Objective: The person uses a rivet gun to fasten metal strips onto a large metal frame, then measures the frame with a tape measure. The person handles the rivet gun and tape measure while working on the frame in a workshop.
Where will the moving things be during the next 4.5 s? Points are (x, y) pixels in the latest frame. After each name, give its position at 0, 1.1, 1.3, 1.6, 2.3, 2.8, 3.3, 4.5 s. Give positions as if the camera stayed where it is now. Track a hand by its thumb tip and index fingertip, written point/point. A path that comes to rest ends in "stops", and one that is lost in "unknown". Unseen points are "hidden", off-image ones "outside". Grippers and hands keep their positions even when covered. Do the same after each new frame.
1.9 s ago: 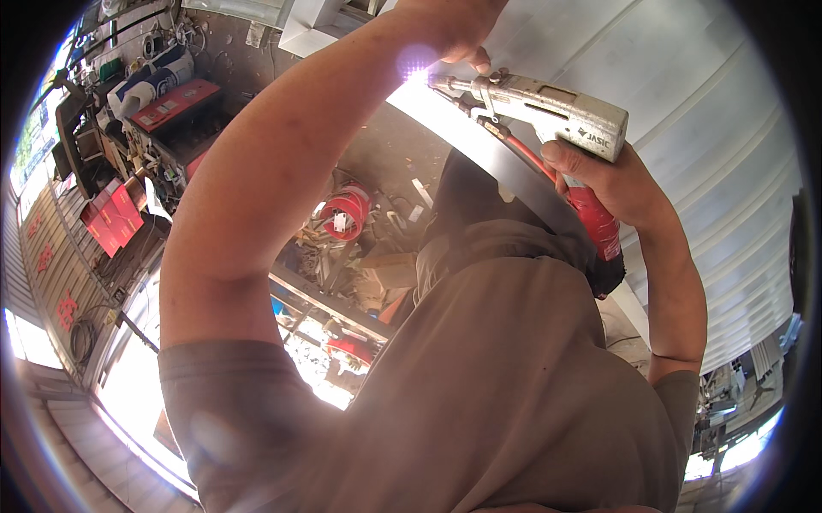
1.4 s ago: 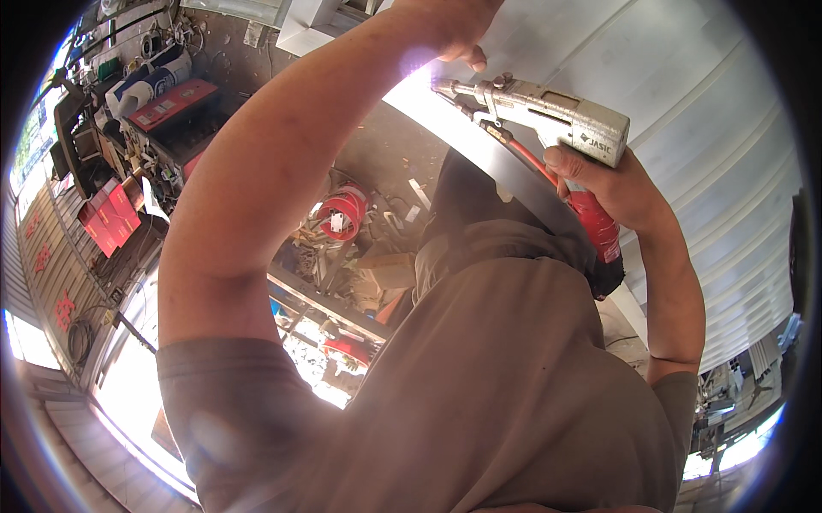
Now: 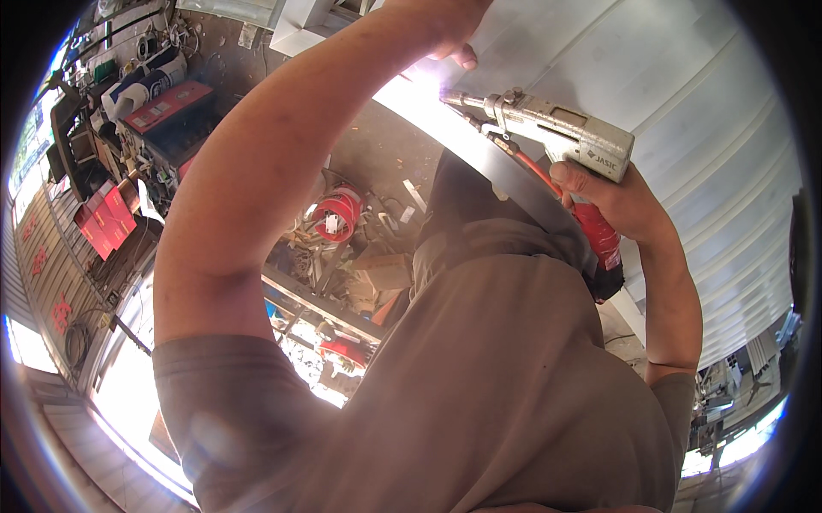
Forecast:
handheld welding gun with red-taped grip and cable: (566, 133) (579, 151) (604, 175) (602, 189) (591, 154) (602, 155) (600, 149) (587, 130)
left hand: (471, 60)/outside (475, 57)/outside (476, 47)/outside outside outside outside outside outside
right hand: (553, 170)/(551, 156) (575, 188)/(569, 170) (600, 210)/(594, 184) (598, 227)/(594, 188) (599, 187)/(588, 162) (610, 188)/(623, 183) (597, 184)/(623, 191) (454, 90)/(454, 82)

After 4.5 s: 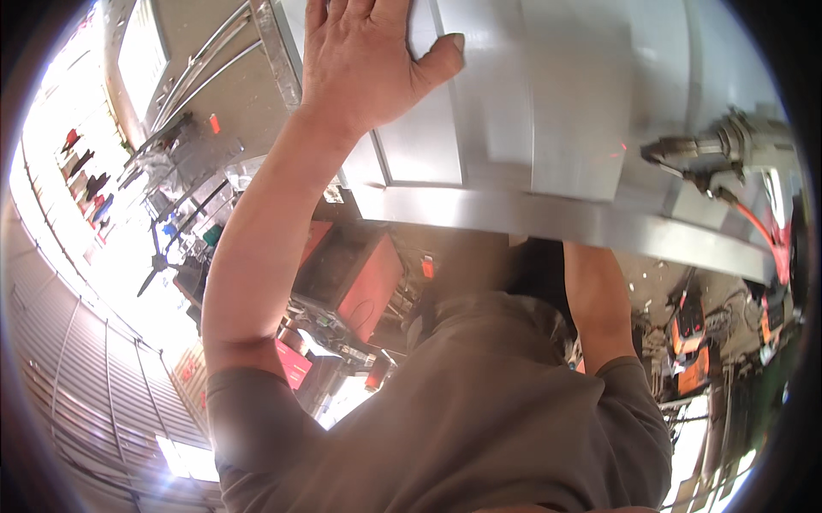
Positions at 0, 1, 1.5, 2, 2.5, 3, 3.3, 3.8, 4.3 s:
handheld welding gun with red-taped grip and cable: (758, 149) (758, 149) (758, 149) (758, 149) (758, 149) (758, 149) (774, 156) hidden (556, 111)
left hand: (452, 38)/outside (442, 42)/outside (440, 36)/outside (447, 37)/outside (451, 31)/outside (453, 33)/outside (449, 52)/outside (447, 60)/outside (449, 60)/outside
right hand: (574, 133)/(567, 123) (568, 72)/(563, 66) (567, 118)/(562, 111) (471, 209)/(486, 139) (481, 198)/(474, 146) unknown

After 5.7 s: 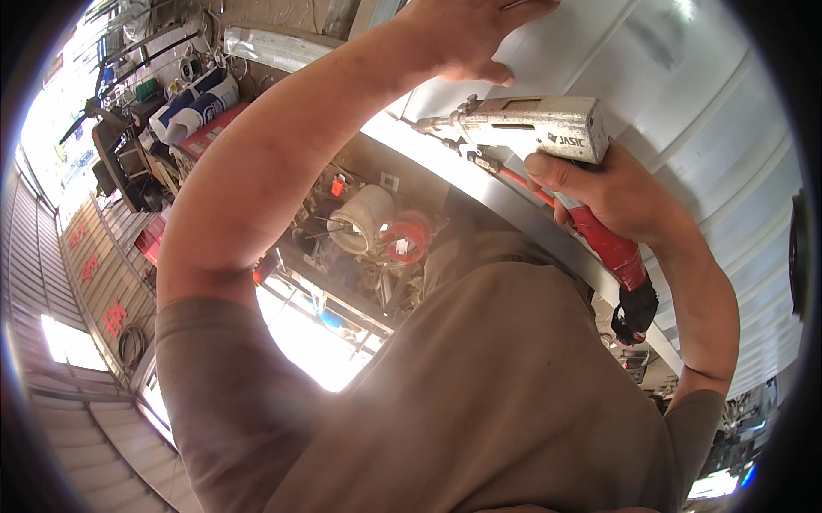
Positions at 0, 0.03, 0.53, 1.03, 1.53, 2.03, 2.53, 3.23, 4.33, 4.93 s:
handheld welding gun with red-taped grip and cable: (533, 128) (531, 128) (522, 120) (518, 120) (516, 125) (518, 126) (522, 131) (533, 137) (549, 148) (556, 157)
right hand: (530, 160)/(529, 166) (530, 160)/(529, 167) (522, 152)/(531, 173) (518, 155)/(515, 155) (511, 160)/(507, 146) (515, 166)/(514, 152) (525, 171)/(518, 151) (535, 176)/(532, 160) (551, 189)/(545, 171) (558, 199)/(555, 183)

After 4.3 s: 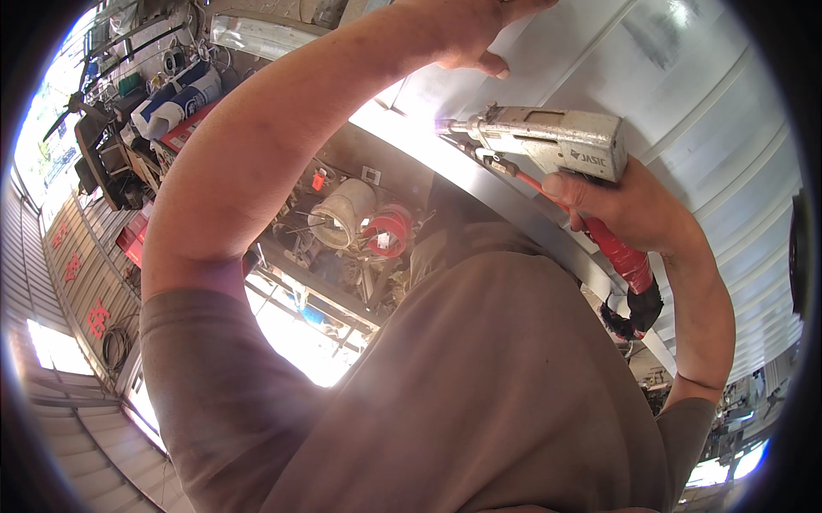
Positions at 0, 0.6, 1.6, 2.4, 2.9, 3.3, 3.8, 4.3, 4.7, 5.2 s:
handheld welding gun with red-taped grip and cable: (551, 139) (558, 146) (581, 159) (611, 240) (574, 267) (509, 330) (352, 399) (302, 249) (314, 199) (311, 198)
right hand: (548, 181)/(539, 163) (555, 190)/(549, 175) (584, 210)/(576, 190) (600, 279)/(602, 244) (553, 308)/(567, 259) (447, 361)/(499, 309) (289, 400)/(325, 375) (267, 253)/(278, 237) (275, 187)/(287, 179) (272, 182)/(283, 178)

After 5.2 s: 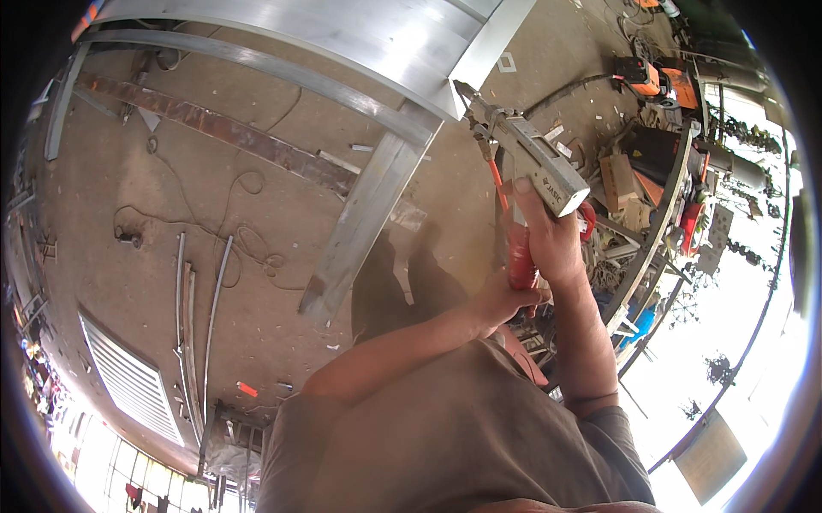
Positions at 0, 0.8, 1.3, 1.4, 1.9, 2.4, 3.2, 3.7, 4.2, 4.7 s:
handheld welding gun with red-taped grip and cable: (537, 163) (532, 161) (525, 158) (525, 158) (524, 157) (527, 161) (529, 170) (530, 176) (531, 183) (532, 189)
left hand: (549, 296)/(537, 296) (546, 298)/(537, 294) (546, 301)/(537, 295) (547, 301)/(539, 295) (545, 306)/(538, 297) (546, 312)/(541, 303) (546, 319)/(542, 307) (548, 321)/(544, 309) stops
right hand: (518, 182)/(514, 187) (512, 180)/(509, 183) (502, 181)/(506, 170) (501, 180)/(506, 165) (495, 177)/(504, 168) (498, 183)/(506, 171) (499, 192)/(508, 181) (501, 198)/(506, 199) (501, 207)/(508, 203) (502, 215)/(509, 211)

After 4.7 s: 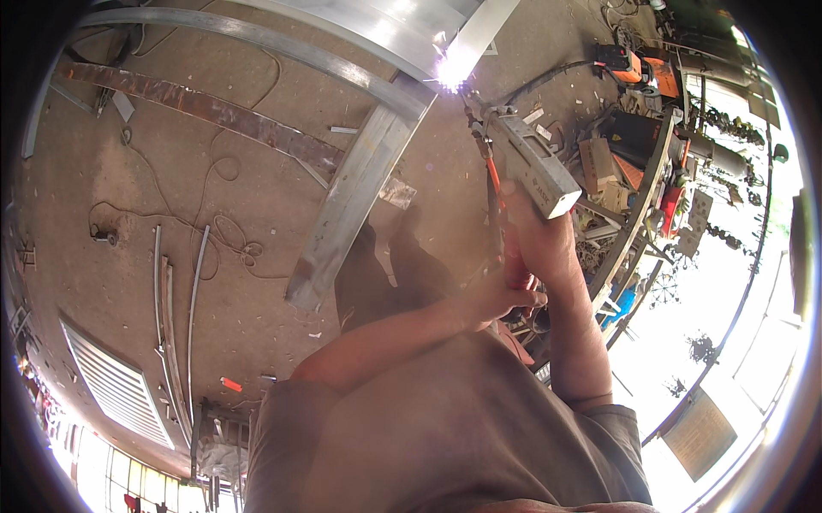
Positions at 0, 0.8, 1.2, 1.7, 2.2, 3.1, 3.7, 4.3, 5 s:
handheld welding gun with red-taped grip and cable: (529, 163) (530, 173) (530, 178) (539, 200) (598, 206) (780, 169) (726, 52) hidden hidden
left hand: (545, 301)/(548, 277) (544, 308)/(549, 282) (543, 310)/(546, 283) (540, 320)/(542, 297) (557, 312)/(555, 294) (663, 106)/(663, 88) outside outside outside
right hand: (503, 187)/(506, 185) (502, 198)/(505, 190) (503, 202)/(508, 185) (514, 229)/(515, 214) (588, 238)/(580, 221) (781, 177)/(776, 146) (717, 40)/(710, 33) unknown

